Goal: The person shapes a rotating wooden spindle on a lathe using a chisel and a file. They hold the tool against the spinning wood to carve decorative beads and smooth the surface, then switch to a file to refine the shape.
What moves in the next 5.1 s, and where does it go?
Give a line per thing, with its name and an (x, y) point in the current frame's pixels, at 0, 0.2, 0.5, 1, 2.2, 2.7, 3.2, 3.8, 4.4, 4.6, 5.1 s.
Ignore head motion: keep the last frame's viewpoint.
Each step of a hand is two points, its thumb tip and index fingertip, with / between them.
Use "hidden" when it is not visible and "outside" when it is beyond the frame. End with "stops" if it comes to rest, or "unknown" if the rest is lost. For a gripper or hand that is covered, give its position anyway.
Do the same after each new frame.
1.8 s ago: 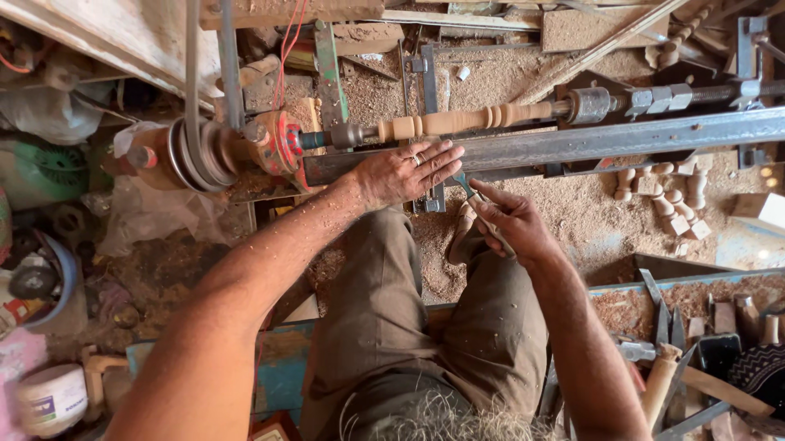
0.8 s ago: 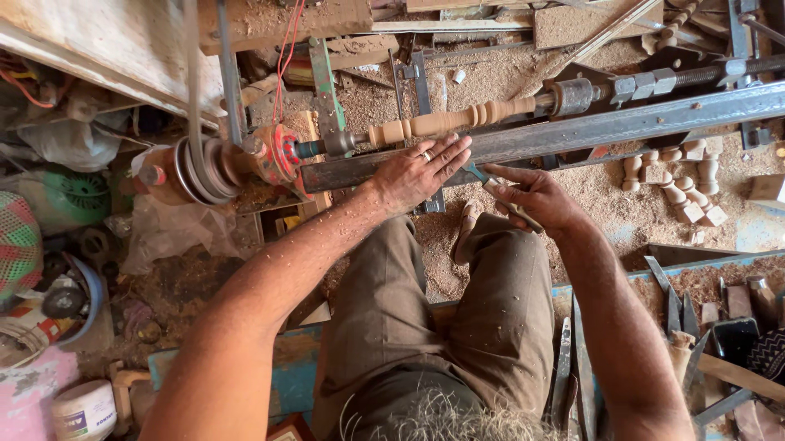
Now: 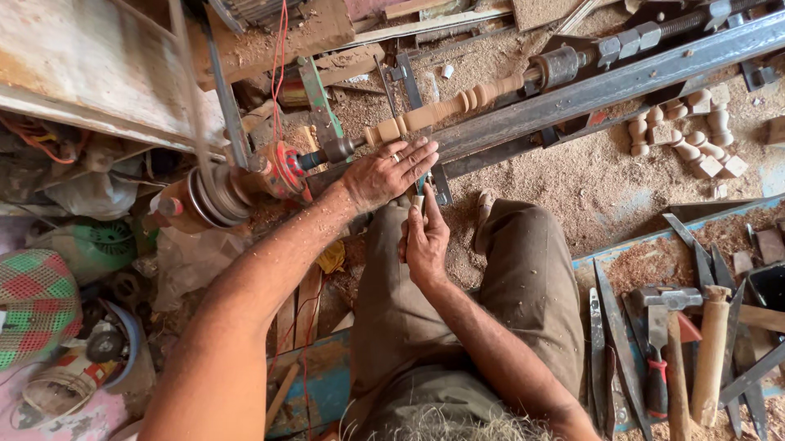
wooden-handled chisel with teal neck: (418, 198) (418, 195) (422, 193) (429, 193) (427, 203) (424, 203) (423, 201) (430, 195) (440, 191) (444, 191) (439, 197)
left hand: (411, 171)/(435, 154) (410, 171)/(434, 152) (413, 171)/(438, 150) (420, 168)/(447, 146) (435, 170)/(446, 153) (437, 170)/(437, 157) (435, 168)/(435, 155) (438, 163)/(446, 147) (438, 162)/(453, 140) (436, 161)/(458, 140) (437, 166)/(445, 155)
right hand: (415, 208)/(426, 184) (412, 208)/(425, 183) (415, 206)/(429, 180) (426, 205)/(438, 180) (424, 209)/(436, 185) (415, 210)/(431, 184) (414, 207)/(427, 181) (423, 200)/(436, 175) (433, 197)/(447, 173) (437, 197)/(450, 172) (434, 215)/(450, 185)

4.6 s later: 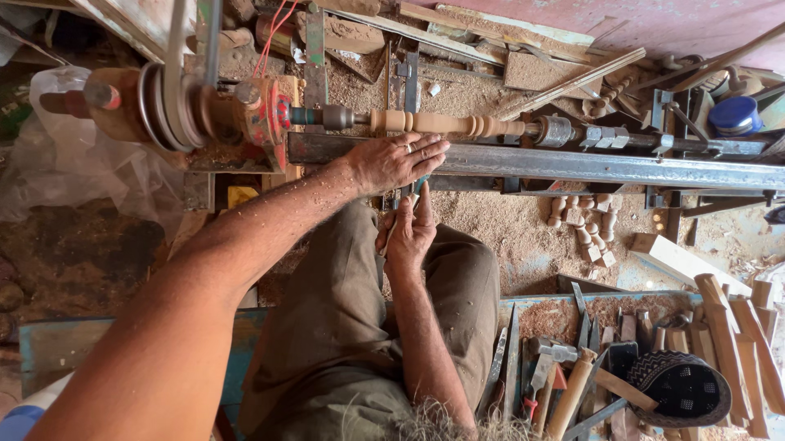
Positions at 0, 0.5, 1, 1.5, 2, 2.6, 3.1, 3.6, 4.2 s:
wooden-handled chisel with teal neck: (413, 196) (407, 200) (408, 196) (417, 194) (421, 191) (440, 204) (452, 202) (494, 200) (503, 199)
left hand: (414, 164)/(441, 153) (414, 170)/(426, 163) (418, 171)/(432, 159) (416, 169)/(443, 156) (415, 163)/(448, 154) (409, 166)/(457, 171) (429, 163)/(471, 165) (430, 218)/(477, 163) (454, 184)/(502, 163)
right hand: (407, 200)/(424, 180) (398, 216)/(420, 192) (398, 206)/(418, 185) (406, 205)/(428, 185) (410, 202)/(434, 182) (427, 215)/(451, 193) (444, 213)/(458, 191) (495, 214)/(494, 189) (509, 215)/(506, 188)

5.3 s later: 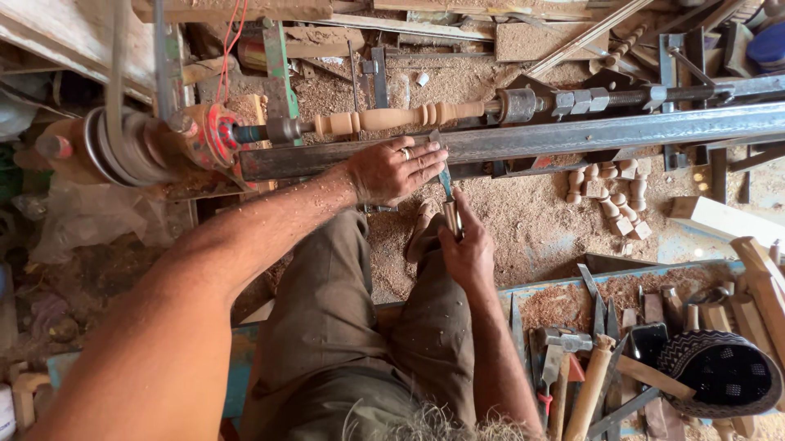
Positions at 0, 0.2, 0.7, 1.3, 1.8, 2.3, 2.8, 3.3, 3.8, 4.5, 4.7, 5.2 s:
wooden-handled chisel with teal neck: (449, 198) (453, 196) (466, 188) (476, 190) (483, 182) (444, 195) (414, 195) (419, 195) (447, 194) (477, 182) (486, 178) (465, 195)
left hand: (427, 179)/(442, 161) (422, 178)/(440, 158) (414, 174)/(448, 153) (403, 186)/(464, 161) (422, 171)/(466, 156) (433, 161)/(454, 151) (430, 160)/(445, 146) (426, 160)/(447, 147) (421, 154)/(454, 153) (422, 154)/(461, 149) (414, 149)/(462, 151) (437, 175)/(451, 163)
right hand: (446, 217)/(464, 185) (452, 211)/(462, 188) (467, 203)/(470, 184) (486, 204)/(481, 180) (493, 195)/(485, 172) (442, 209)/(447, 185) (408, 204)/(421, 184) (411, 207)/(422, 185) (449, 213)/(453, 189) (490, 198)/(480, 177) (500, 191)/(486, 172) (465, 219)/(478, 188)

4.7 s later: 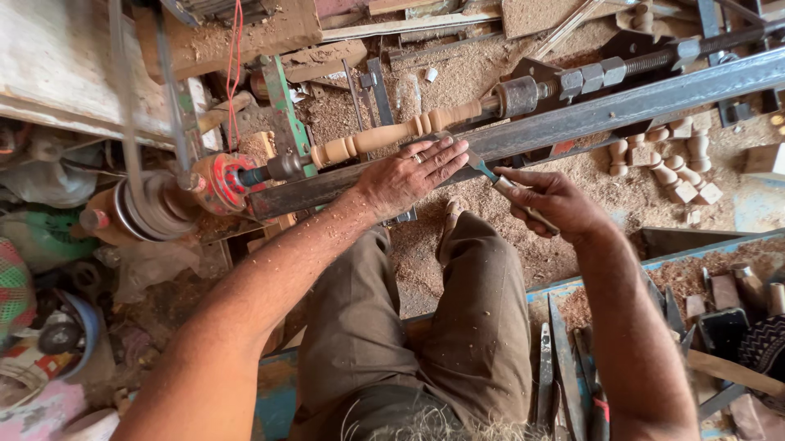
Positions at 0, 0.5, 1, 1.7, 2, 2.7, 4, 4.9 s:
wooden-handled chisel with teal neck: (495, 180) (474, 203) (449, 204) (418, 207) (437, 206) (489, 182) (435, 209) (475, 194)
left hand: (416, 161)/(465, 156) (442, 186)/(454, 170) (434, 177)/(445, 159) (427, 175)/(429, 161) (428, 178)/(438, 157) (433, 187)/(462, 164) (442, 174)/(447, 153) (441, 171)/(456, 153)
right hand: (512, 192)/(495, 173) (478, 228)/(487, 193) (446, 221)/(458, 194) (405, 230)/(427, 204) (430, 229)/(442, 204) (507, 192)/(489, 182) (433, 220)/(433, 197) (485, 204)/(474, 191)

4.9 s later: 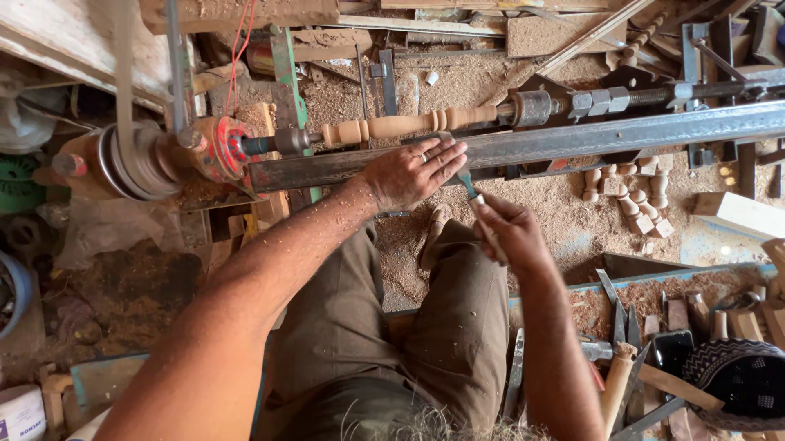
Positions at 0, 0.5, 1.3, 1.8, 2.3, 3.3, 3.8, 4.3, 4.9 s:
wooden-handled chisel with teal neck: (473, 196) (499, 177) (455, 208) (423, 207) (419, 206) (464, 216) (531, 333) (558, 411) (545, 401)
left hand: (444, 169)/(461, 154) (437, 178)/(470, 152) (442, 182)/(454, 167) (418, 179)/(436, 160) (419, 179)/(430, 161) (411, 193)/(463, 170) (404, 142)/(403, 115) unknown
right hand: (482, 207)/(472, 193) (515, 182)/(498, 177) (450, 232)/(472, 204) (421, 222)/(434, 201) (413, 222)/(429, 199) (475, 237)/(480, 207) (520, 357)/(524, 365) (550, 440)/outside outside

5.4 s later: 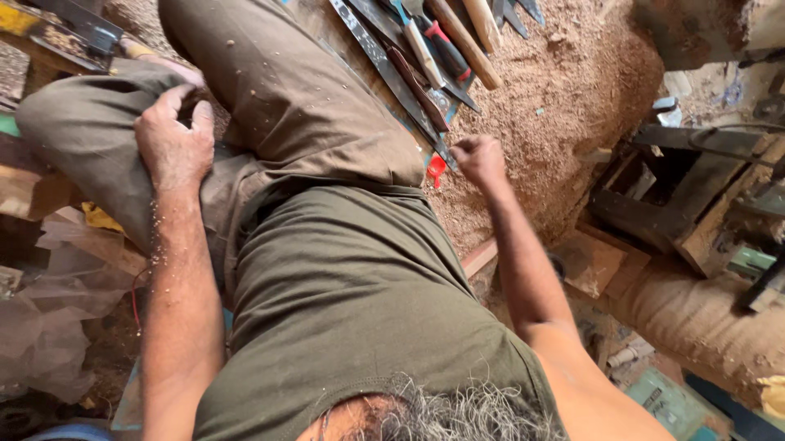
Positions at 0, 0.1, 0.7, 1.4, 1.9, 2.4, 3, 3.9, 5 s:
long flat metal file: (392, 81) (385, 72) (450, 126) outside outside outside outside outside outside
left hand: (203, 104)/(192, 84) (200, 105)/(191, 87) (249, 96)/(243, 77) outside outside outside outside outside outside
right hand: (453, 148)/(455, 140) (438, 154)/(445, 139) (495, 177)/(498, 167) (290, 43)/outside (217, 48)/outside (182, 37)/outside (181, 29)/outside outside outside

